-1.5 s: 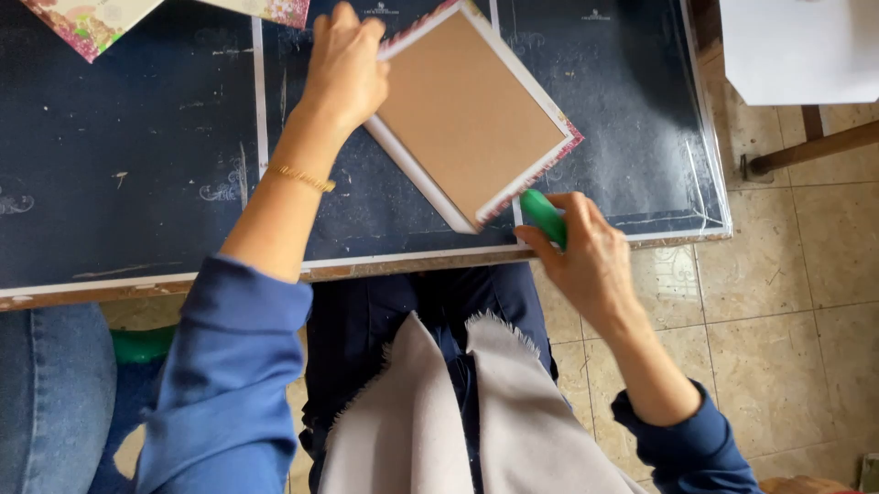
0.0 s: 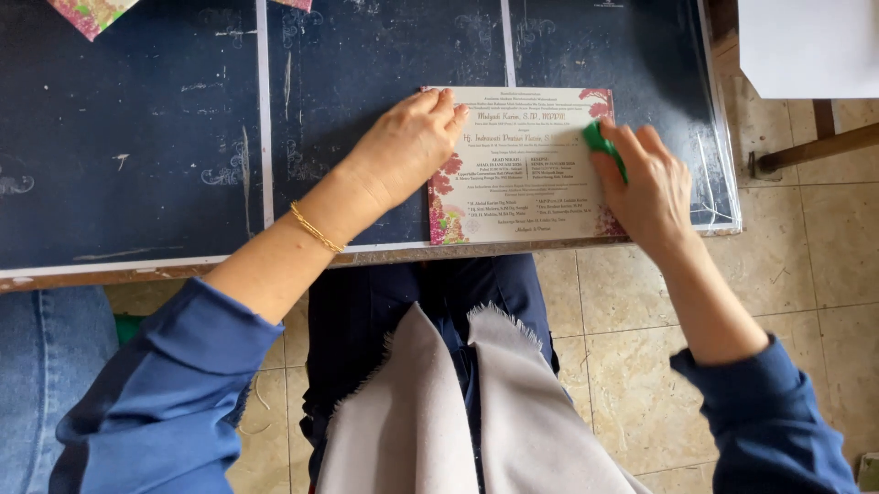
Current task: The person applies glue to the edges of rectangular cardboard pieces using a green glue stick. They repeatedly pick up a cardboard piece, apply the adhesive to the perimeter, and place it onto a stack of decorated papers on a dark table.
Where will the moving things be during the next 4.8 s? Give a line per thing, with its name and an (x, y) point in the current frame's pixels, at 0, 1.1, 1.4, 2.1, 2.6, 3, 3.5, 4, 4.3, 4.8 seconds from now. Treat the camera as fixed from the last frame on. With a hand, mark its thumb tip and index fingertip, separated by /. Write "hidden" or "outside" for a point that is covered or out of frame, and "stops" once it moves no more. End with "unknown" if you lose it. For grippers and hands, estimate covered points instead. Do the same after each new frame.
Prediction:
green plastic stick: (615, 162) (580, 212) (661, 211) (540, 235) (590, 175) (607, 69) (602, 54) stops
floral invitation card with cardboard back: (522, 166) (521, 159) (528, 183) (460, 166) (455, 171) outside outside outside outside hidden
stack of finished floral invitation cards: (103, 11) (103, 11) (103, 11) (103, 11) (103, 11) (103, 11) (103, 11) outside outside outside
left hand: (418, 144)/(466, 113) (435, 146)/(447, 70) (472, 186)/(460, 105) (471, 276)/(480, 179) (428, 269)/(479, 210) outside outside outside outside outside
right hand: (598, 150)/(602, 130) (576, 222)/(567, 192) (656, 216)/(662, 181) (530, 234)/(519, 210) (555, 169)/(556, 154) (577, 48)/(579, 16) outside outside outside outside

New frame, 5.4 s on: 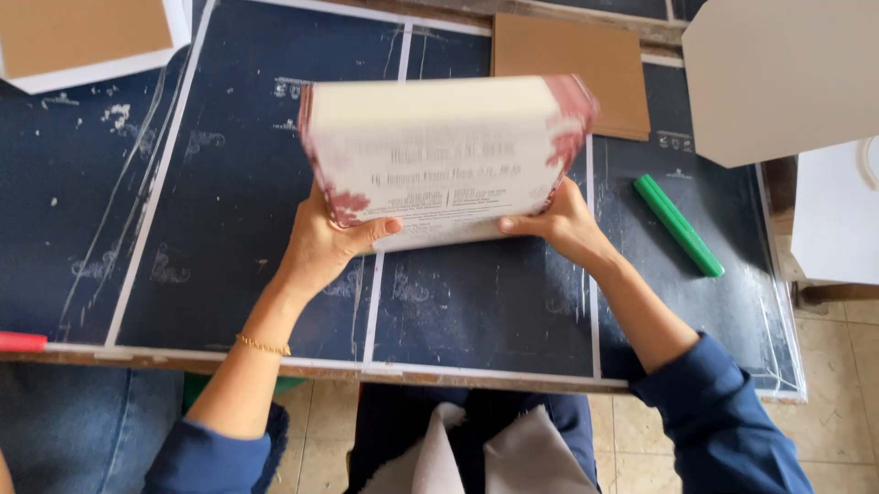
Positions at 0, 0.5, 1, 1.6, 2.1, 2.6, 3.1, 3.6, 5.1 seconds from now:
green plastic stick: (679, 226) (679, 226) (679, 226) (679, 226) (679, 226) (679, 226) (669, 235) (666, 252) (702, 362)
stack of finished floral invitation cards: (446, 162) (614, 75) (503, 215) (501, 219) (501, 219) (536, 140) (563, 101) stops
thin stack of brown cardboard sheets: (573, 69) (573, 69) (573, 69) (619, 41) hidden hidden hidden hidden hidden
stack of cardboard-backed sheets with white flaps: (89, 41) (89, 41) (89, 41) (89, 41) (89, 41) (89, 41) (89, 41) (89, 14) (354, 193)
floral invitation card with cardboard back: hidden hidden hidden hidden hidden hidden hidden (92, 12) (377, 231)
left hand: (414, 231)/(375, 179) (262, 68)/(232, 30) (465, 70)/(461, 69) (496, 84)/(476, 56) (380, 230)/(389, 208) (467, 166)/(467, 152) (37, 57)/outside (27, 26)/(21, 35) (405, 280)/(406, 281)
right hand: (495, 239)/(505, 198) (684, 102)/(675, 86) (603, 226)/(609, 247) (693, 48)/(699, 49) (639, 28)/(642, 46) (591, 155)/(618, 108) (644, 244)/(677, 206) (656, 270)/(674, 242) (686, 357)/(695, 347)

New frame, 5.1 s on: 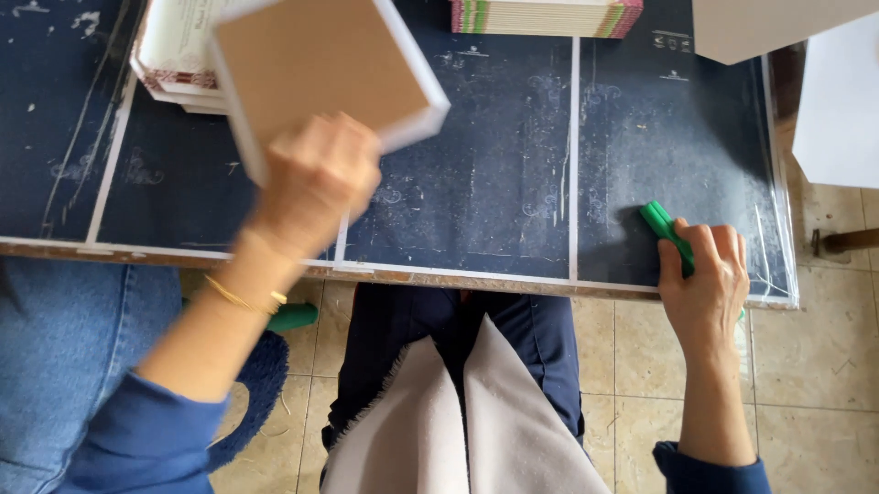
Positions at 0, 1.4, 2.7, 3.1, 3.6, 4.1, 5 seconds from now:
green plastic stick: (687, 251) (618, 248) (740, 206) (722, 206) (589, 246) (527, 295) (660, 265)
floral invitation card with cardboard back: (327, 80) (507, 166) (557, 177) (554, 174) (555, 153) (555, 163) (559, 201)
left hand: (361, 137)/(363, 140) (506, 248)/(517, 219) (590, 261)/(600, 185) (591, 242)/(601, 173) (546, 255)/(554, 194) (509, 165)/(520, 141) (592, 315)/(586, 257)
right hand: (667, 241)/(676, 230) (590, 239)/(594, 206) (706, 215)/(717, 191) (713, 201)/(717, 180) (590, 246)/(587, 215) (519, 287)/(509, 250) (637, 291)/(644, 255)

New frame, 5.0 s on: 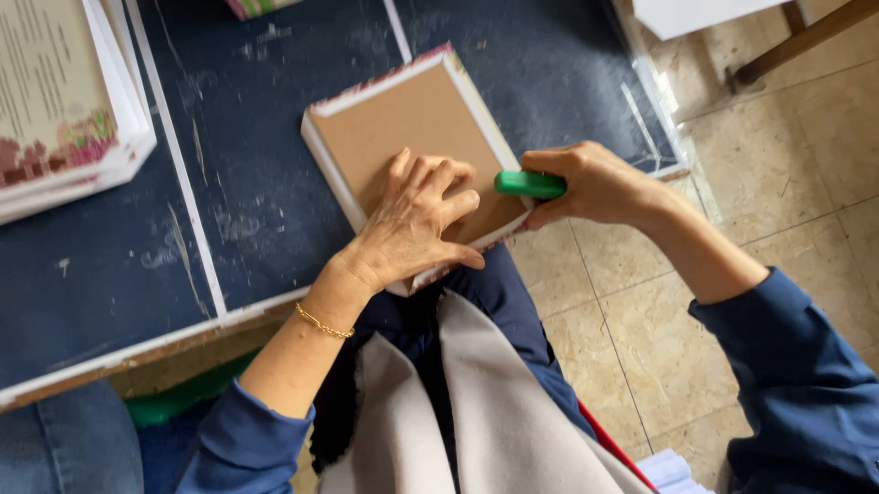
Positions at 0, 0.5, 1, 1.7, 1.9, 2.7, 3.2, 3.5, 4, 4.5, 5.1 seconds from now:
green plastic stick: (549, 187) (558, 151) (500, 212) (518, 257) (577, 253) (540, 204) (559, 167) (470, 246) (429, 268) (446, 277) (404, 139)
floral invitation card with cardboard back: (416, 167) (407, 131) (407, 131) (448, 146) (472, 188) (431, 130) (426, 135) (427, 130) (436, 128) (481, 34) (447, 154)
left hand: (489, 269)/(463, 214) (499, 190)/(479, 122) (463, 228)/(453, 165) (333, 152)/(345, 130) (452, 268)/(410, 207) (481, 201)/(453, 123) (439, 228)/(430, 162) (415, 233)/(414, 182) (386, 125)/(375, 97) (344, 43)/(349, 44) (432, 264)/(347, 178)
right hand: (529, 225)/(524, 186) (537, 156)/(536, 133) (492, 205)/(486, 175) (484, 279)/(497, 223) (557, 245)/(562, 220) (525, 176)/(506, 150) (541, 162)/(528, 127) (472, 230)/(443, 195) (422, 266)/(377, 227) (434, 276)/(407, 244) (376, 158)/(348, 152)

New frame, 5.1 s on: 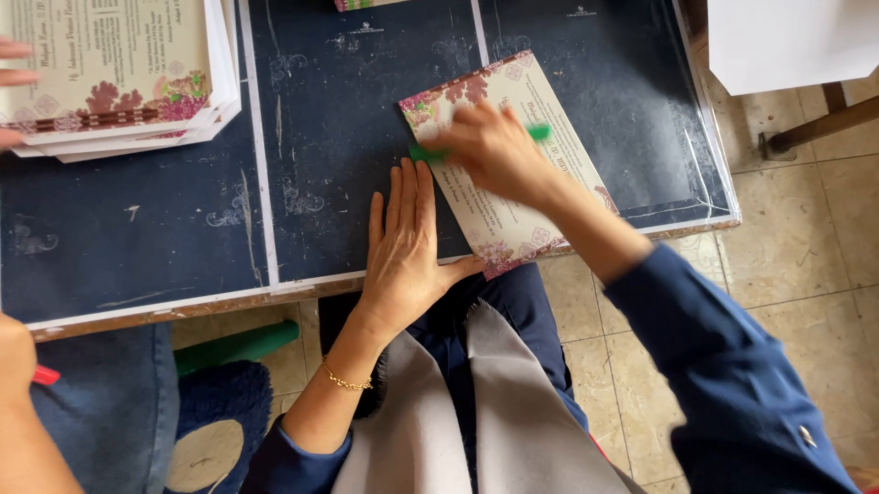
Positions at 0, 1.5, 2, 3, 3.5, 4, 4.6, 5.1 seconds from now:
green plastic stick: (481, 143) (685, 164) (689, 163) (469, 162) (542, 302) (740, 264) (617, 230) (616, 203)
stack of cardboard-backed sheets with white flaps: (117, 71) (117, 71) (117, 71) (67, 83) (213, 86) stops
floral invitation card with cardboard back: (508, 165) outside outside hidden hidden hidden hidden hidden
floral invitation card with cardboard back: hidden hidden hidden (336, 144) (528, 199) (524, 168) (515, 138) (512, 140)
right hand: (450, 156)/(426, 146) (659, 144)/(661, 116) (664, 140)/(666, 114) (444, 161)/(414, 156) (518, 282)/(515, 286) (720, 263)/(724, 234) (592, 193)/(592, 162) (583, 202)/(585, 180)

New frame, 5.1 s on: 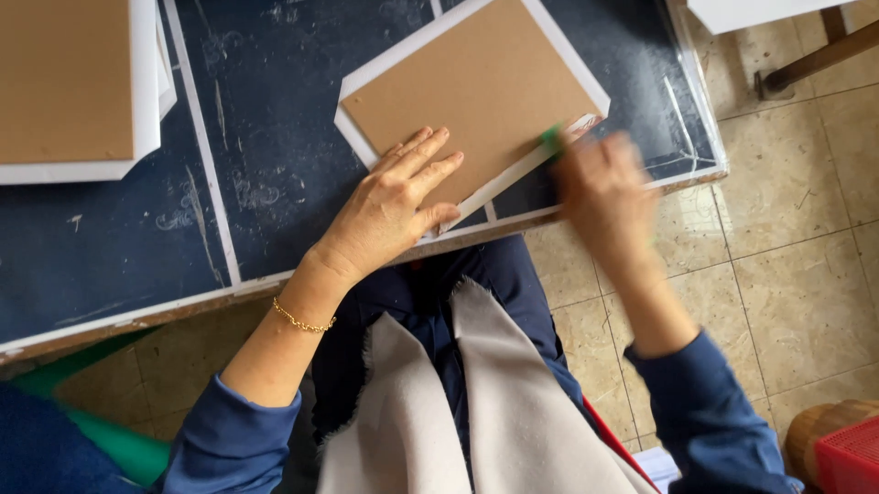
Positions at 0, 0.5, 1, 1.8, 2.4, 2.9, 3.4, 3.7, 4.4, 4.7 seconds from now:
green plastic stick: (588, 172) (500, 276) (583, 231) (613, 152) (499, 251) (591, 255) (616, 152) (583, 196) (526, 229) (579, 177)
floral invitation card with cardboard back: (471, 113) (478, 121) (454, 148) (432, 103) (436, 99) (471, 172) (463, 163) (451, 124) stops
left hand: (461, 216)/(464, 158) (425, 138)/(417, 94) (494, 243)/(495, 236) (515, 184)/(509, 112) (433, 131)/(464, 121) (468, 250)/(429, 177) (512, 254)/(498, 184) (519, 192)/(494, 113) (467, 233)/(456, 161) (432, 195)/(452, 168)
right hand: (554, 174)/(554, 149) (463, 275)/(459, 236) (559, 228)/(560, 220) (579, 132)/(577, 103) (466, 235)/(456, 199) (564, 240)/(571, 221) (578, 177)/(604, 140) (562, 159)/(560, 143) (501, 194)/(495, 161) (543, 168)/(552, 133)

